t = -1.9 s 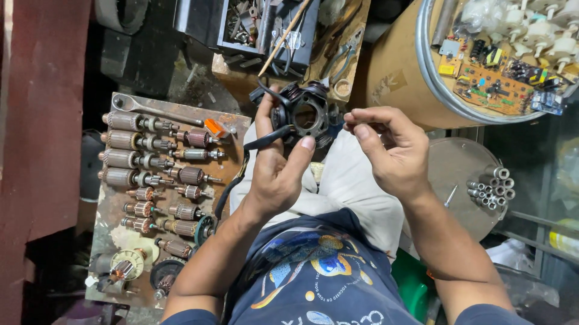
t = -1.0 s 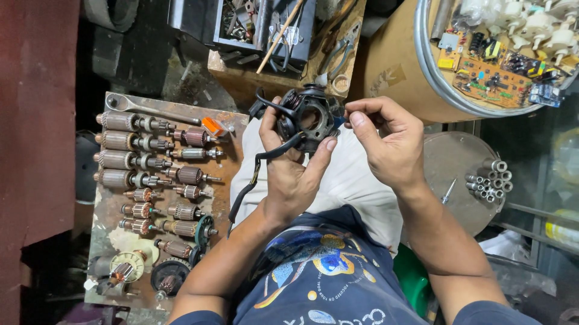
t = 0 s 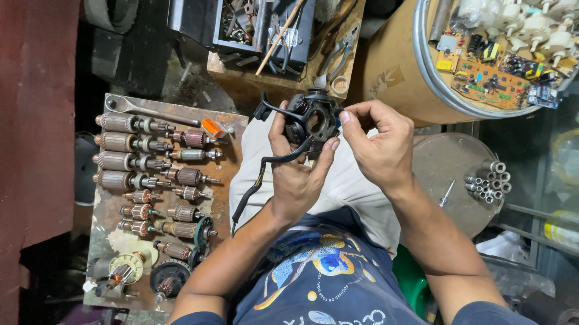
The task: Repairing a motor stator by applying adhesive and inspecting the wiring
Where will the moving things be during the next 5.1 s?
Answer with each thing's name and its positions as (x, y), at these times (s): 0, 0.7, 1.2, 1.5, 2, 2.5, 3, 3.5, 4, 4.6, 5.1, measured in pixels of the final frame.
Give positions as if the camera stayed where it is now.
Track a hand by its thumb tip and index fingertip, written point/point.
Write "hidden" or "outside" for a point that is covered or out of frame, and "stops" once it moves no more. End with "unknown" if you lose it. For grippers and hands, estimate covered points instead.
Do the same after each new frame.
black motor stator with wire lead: (312, 121) (300, 117) (303, 117) (293, 112) (310, 114) (306, 152) (306, 156) (307, 156) stops
left hand: (336, 144)/(283, 105) (320, 142)/(277, 102) (320, 144)/(278, 105) (318, 141)/(269, 114) (348, 197)/(333, 149) (303, 156)/(303, 129) (300, 154)/(301, 139) (301, 153)/(302, 140) (304, 154)/(305, 141) stops
right hand: (348, 112)/(345, 116) (353, 117)/(350, 110) (345, 122)/(345, 107) (327, 130)/(325, 118) (333, 123)/(341, 115) (331, 147)/(333, 137) (323, 129)/(320, 126) (326, 131)/(323, 128) (328, 129)/(324, 131) stops

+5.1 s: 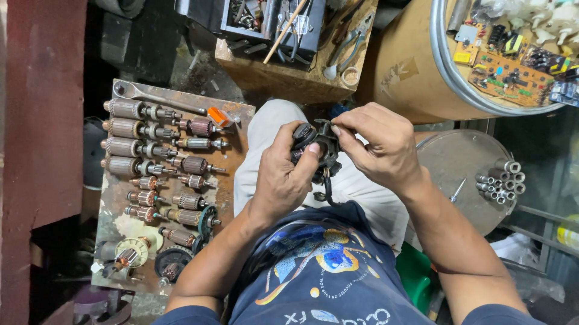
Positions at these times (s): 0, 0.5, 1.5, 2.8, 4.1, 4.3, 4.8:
left hand: (312, 145)/(314, 131) (311, 146)/(314, 134) (317, 145)/(317, 130) (323, 162)/(319, 136) (328, 157)/(325, 137) (331, 157)/(327, 135) (323, 162)/(319, 137)
right hand: (338, 119)/(334, 126) (337, 122)/(333, 128) (343, 121)/(338, 121) (346, 143)/(344, 136) (346, 127)/(343, 135) (349, 128)/(344, 132) (357, 150)/(358, 142)

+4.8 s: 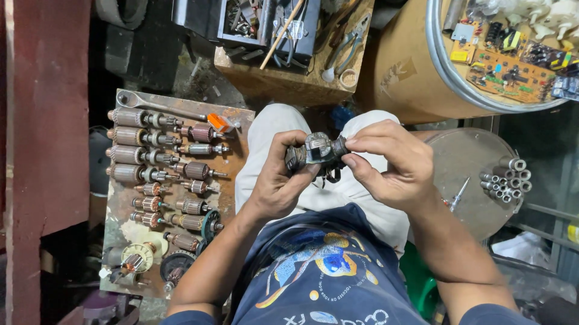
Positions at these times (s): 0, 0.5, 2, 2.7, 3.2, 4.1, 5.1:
black motor stator with wire lead: (318, 151) (316, 155) (309, 157) (310, 155) (312, 157) (314, 155) (309, 163)
left hand: (317, 166)/(311, 141) (318, 170)/(312, 147) (294, 147)/(303, 138) (301, 150)/(305, 142) (309, 157)/(307, 144) (310, 154)/(311, 142) (290, 146)/(306, 144)
right hand: (347, 153)/(348, 146) (345, 155)/(346, 150) (340, 141)/(339, 137) (332, 127)/(329, 123) (327, 126)/(325, 130) (330, 126)/(328, 132) (337, 140)/(331, 135)

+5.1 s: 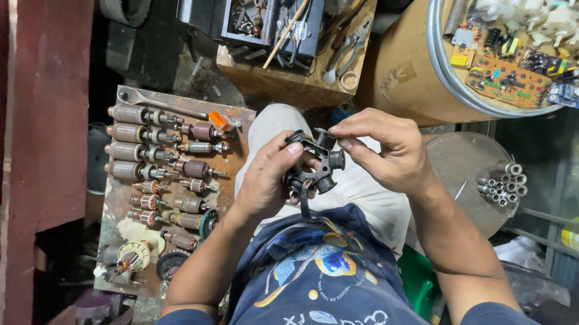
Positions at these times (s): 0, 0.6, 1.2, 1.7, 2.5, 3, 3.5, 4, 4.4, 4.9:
black motor stator with wire lead: (313, 162) (321, 155) (322, 157) (324, 157) (327, 156) stops
left hand: (295, 144)/(310, 143) (320, 167)/(314, 139) (320, 168)/(314, 142) (327, 175)/(315, 142) (331, 171)/(319, 138) (329, 169)/(320, 140) (329, 168)/(321, 139) (330, 167)/(322, 139) (330, 167)/(322, 140) (329, 160)/(323, 138)
right hand: (342, 139)/(336, 134) (338, 131)/(338, 136) (337, 131)/(339, 139) (341, 131)/(345, 144) (347, 131)/(346, 138) (354, 140)/(350, 132) (352, 143)/(347, 133) (352, 142)/(347, 132) (350, 145)/(346, 134) (352, 132)/(353, 130)

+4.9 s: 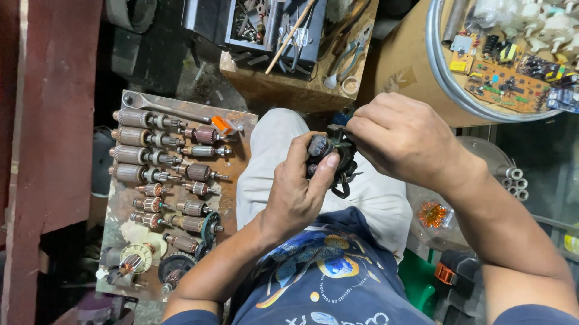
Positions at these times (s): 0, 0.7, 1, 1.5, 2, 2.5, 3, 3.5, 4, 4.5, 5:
black motor stator with wire lead: (330, 153) (326, 156) (323, 153) (307, 142) (297, 121) (290, 127) (281, 129) (285, 155) (289, 161) (311, 144) (319, 162)
left hand: (332, 160)/(326, 138) (308, 139)/(322, 141) (304, 133)/(317, 141) (287, 128)/(297, 133) (274, 102)/(287, 116) (275, 100)/(288, 114) (274, 101)/(303, 103) (287, 133)/(314, 137) (293, 137)/(321, 137) (297, 152)/(303, 120) (326, 181)/(314, 134)
right hand: (354, 133)/(356, 130) (370, 136)/(361, 129) (361, 137)/(354, 135) (380, 80)/(382, 70) (333, 98)/(341, 87) (339, 95)/(349, 81) (332, 122)/(335, 111) (295, 177)/(309, 113) (296, 179)/(314, 126) (326, 160)/(341, 119) (339, 174)/(347, 151)

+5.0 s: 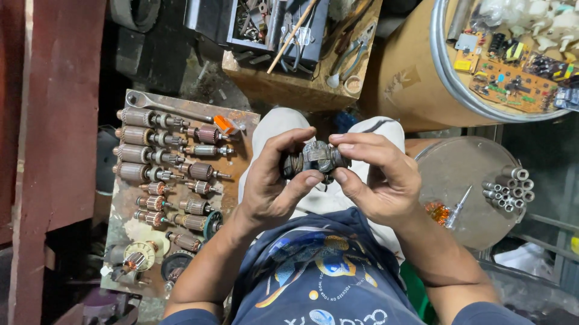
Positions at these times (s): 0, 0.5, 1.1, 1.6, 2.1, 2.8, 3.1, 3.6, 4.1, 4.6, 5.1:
black motor stator with wire lead: (316, 159) (318, 168) (319, 175) (319, 174) (321, 174) (317, 170) (317, 169) (315, 171) (316, 173) (329, 164) (328, 166)
left hand: (323, 178)/(311, 131) (330, 184)/(315, 147) (334, 190)/(319, 156) (333, 191)/(317, 156) (338, 190)/(322, 156) (334, 185)/(317, 154) (333, 182)/(316, 154) (330, 184)/(312, 155) (332, 187)/(313, 156) (319, 164)/(318, 132) (315, 156)/(318, 137)
right hand: (336, 171)/(344, 148) (337, 170)/(337, 166) (340, 179)/(335, 180) (344, 177)/(335, 180) (348, 175)/(336, 182) (352, 179)/(332, 173) (349, 172)/(331, 170) (337, 164)/(335, 159) (340, 165)/(333, 170) (345, 135)/(341, 136) (344, 139)/(338, 137)

